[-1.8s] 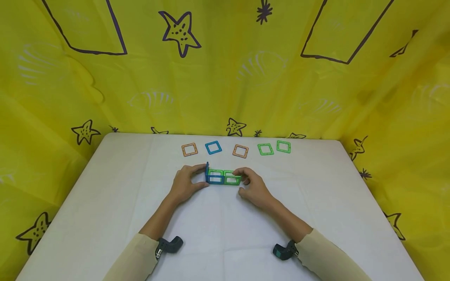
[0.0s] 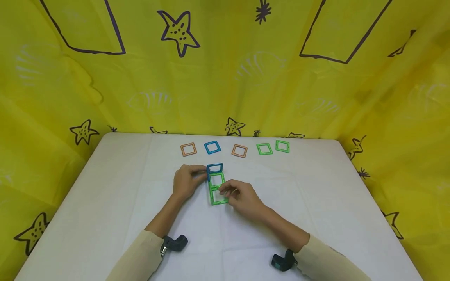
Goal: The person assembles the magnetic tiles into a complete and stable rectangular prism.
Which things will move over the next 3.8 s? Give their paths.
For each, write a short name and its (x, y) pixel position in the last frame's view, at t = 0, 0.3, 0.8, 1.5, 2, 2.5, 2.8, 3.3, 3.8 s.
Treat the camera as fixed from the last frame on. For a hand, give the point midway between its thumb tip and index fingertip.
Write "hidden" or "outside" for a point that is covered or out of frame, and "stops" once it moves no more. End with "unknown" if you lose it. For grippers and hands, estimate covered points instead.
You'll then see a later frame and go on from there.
green square magnetic tile: (264, 149) (264, 149) (264, 148) (260, 153) (261, 153) (260, 154) (259, 155) (260, 155) (257, 159)
right hand: (228, 194) (244, 174) (262, 159) (260, 163) (265, 154) (265, 155) (265, 156) (266, 157) (265, 160)

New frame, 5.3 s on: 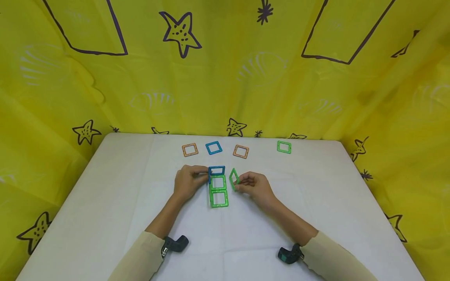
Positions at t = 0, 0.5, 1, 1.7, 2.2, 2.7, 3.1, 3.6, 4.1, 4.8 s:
right hand: (239, 186) (233, 186) (231, 187) (228, 188) (228, 188) (229, 189) (231, 188) (236, 179) (246, 164) (247, 154)

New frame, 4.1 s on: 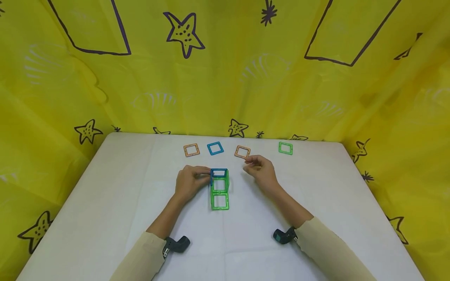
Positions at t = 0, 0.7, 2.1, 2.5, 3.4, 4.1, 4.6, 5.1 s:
orange square magnetic tile: (242, 152) (242, 152) (245, 154) (242, 160) (242, 175) (244, 185) (236, 193) (230, 197)
right hand: (248, 165) (249, 155) (253, 156) (251, 158) (248, 177) (246, 194) (240, 203) (235, 206)

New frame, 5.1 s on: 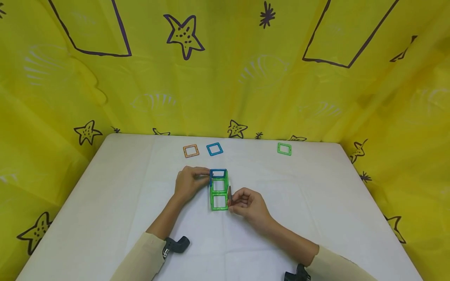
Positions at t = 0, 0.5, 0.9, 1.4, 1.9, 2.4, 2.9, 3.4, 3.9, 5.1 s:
right hand: (235, 207) (234, 208) (232, 209) (231, 200) (230, 200) (231, 193) (230, 193) (232, 193) (231, 193) (239, 177)

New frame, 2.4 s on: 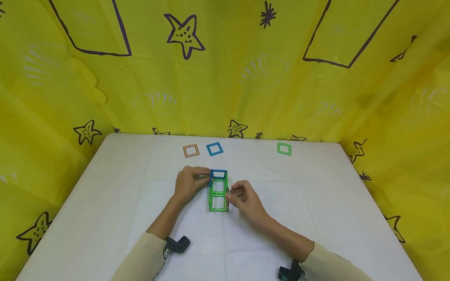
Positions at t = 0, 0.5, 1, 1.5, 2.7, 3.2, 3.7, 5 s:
green square magnetic tile: (284, 148) (284, 148) (284, 148) (284, 148) (284, 148) (284, 148) (284, 148) (272, 160)
right hand: (232, 193) (230, 193) (232, 193) (231, 193) (239, 177) (256, 166) (270, 160) (266, 172)

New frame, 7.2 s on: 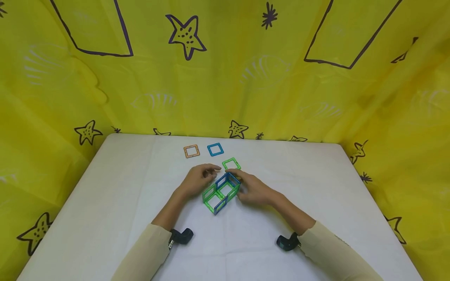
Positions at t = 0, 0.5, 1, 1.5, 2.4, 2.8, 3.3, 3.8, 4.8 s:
blue and green magnetic tile assembly: (221, 194) (223, 194) (224, 194) (224, 194) (232, 190) stops
green square magnetic tile: (233, 192) (232, 198) (233, 201) (233, 202) (239, 198) stops
green square magnetic tile: (231, 165) (231, 165) (230, 166) (214, 169) (200, 175) (198, 175) (197, 176) (203, 184) (212, 190)
left hand: (221, 173) (223, 170) (225, 170) (212, 175) (204, 178) (202, 176) (202, 178) (208, 187) (215, 192)
right hand: (236, 182) (237, 188) (240, 192) (240, 194) (248, 191) stops

